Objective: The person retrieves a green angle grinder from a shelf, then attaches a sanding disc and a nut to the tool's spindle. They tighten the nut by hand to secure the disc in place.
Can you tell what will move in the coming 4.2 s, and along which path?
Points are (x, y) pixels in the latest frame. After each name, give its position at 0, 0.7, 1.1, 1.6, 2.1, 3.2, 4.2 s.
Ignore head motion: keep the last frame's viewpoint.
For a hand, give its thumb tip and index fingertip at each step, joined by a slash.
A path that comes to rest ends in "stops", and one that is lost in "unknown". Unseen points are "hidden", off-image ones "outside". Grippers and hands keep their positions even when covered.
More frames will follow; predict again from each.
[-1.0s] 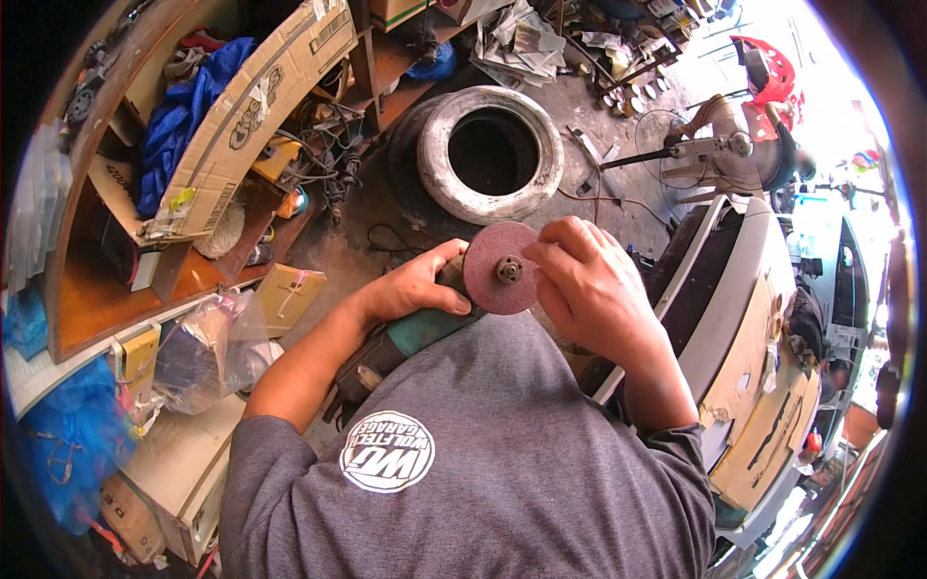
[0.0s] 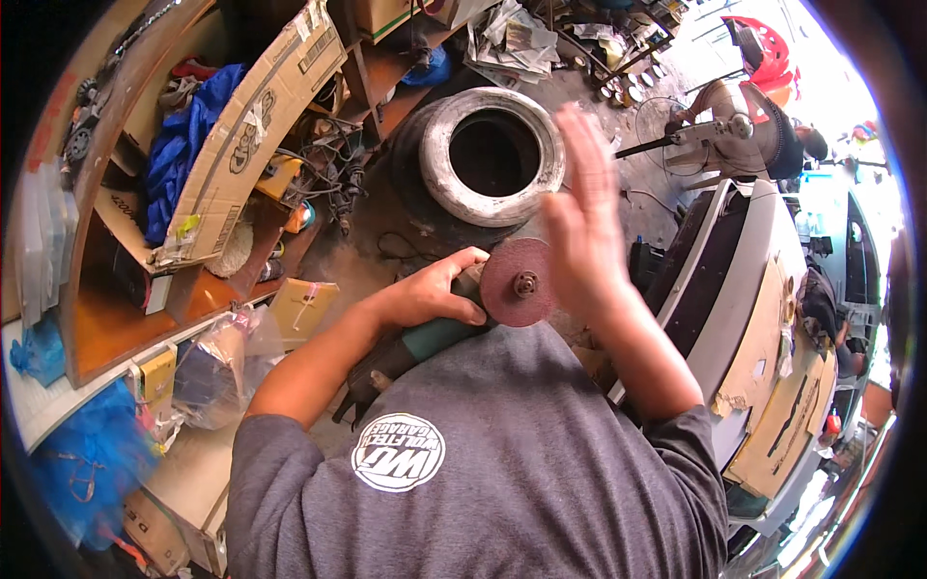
green angle grinder: (432, 337) (421, 336) (422, 338) (424, 345) (426, 342) (424, 343) (408, 342)
round reddish sanding disc: (521, 282) (506, 277) (504, 275) hidden hidden hidden hidden
left hand: (480, 320)/(500, 263) (480, 315)/(500, 262) (478, 321)/(500, 257) (473, 335)/(501, 268) (477, 319)/(494, 256) (474, 328)/(493, 261) (451, 342)/(490, 264)
right hand: (520, 204)/(559, 119) (506, 366)/(461, 330) (514, 368)/(462, 329) (513, 352)/(467, 312) (477, 309)/(462, 253) (497, 330)/(460, 299) (498, 349)/(461, 311)

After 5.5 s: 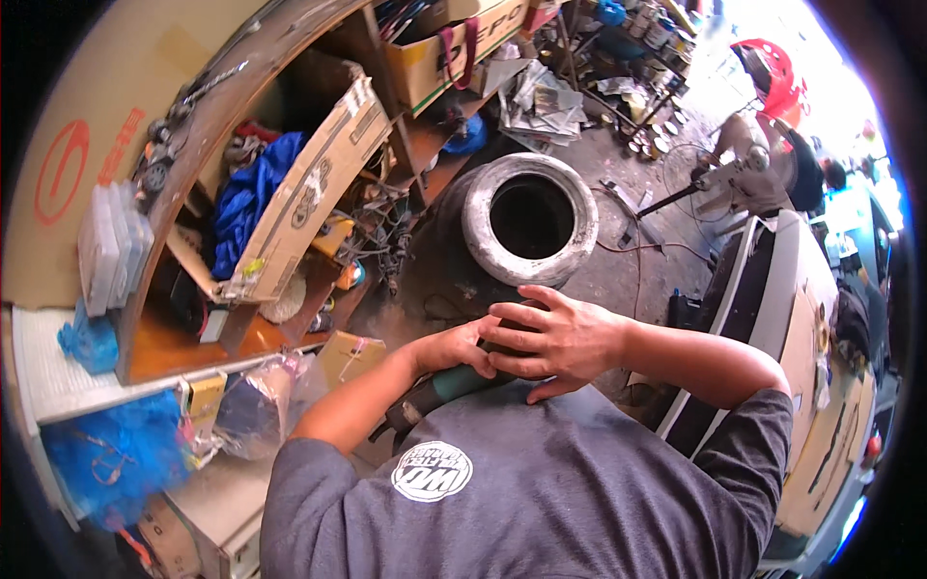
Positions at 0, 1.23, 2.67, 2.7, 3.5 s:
green angle grinder: (453, 382) (442, 376) (440, 360) (439, 361) (479, 374)
round reddish sanding disc: hidden hidden (509, 305) (508, 305) (545, 356)
small metal nut: hidden hidden (510, 305) (508, 306) (542, 358)
left hand: (490, 377)/(531, 322) (483, 370)/(510, 314) (471, 345)/(504, 292) (470, 345)/(502, 294) (505, 373)/(540, 345)
right hand: (532, 399)/(490, 360) (519, 398)/(479, 363) (537, 321)/(537, 234) (558, 301)/(570, 229) (646, 367)/(668, 335)

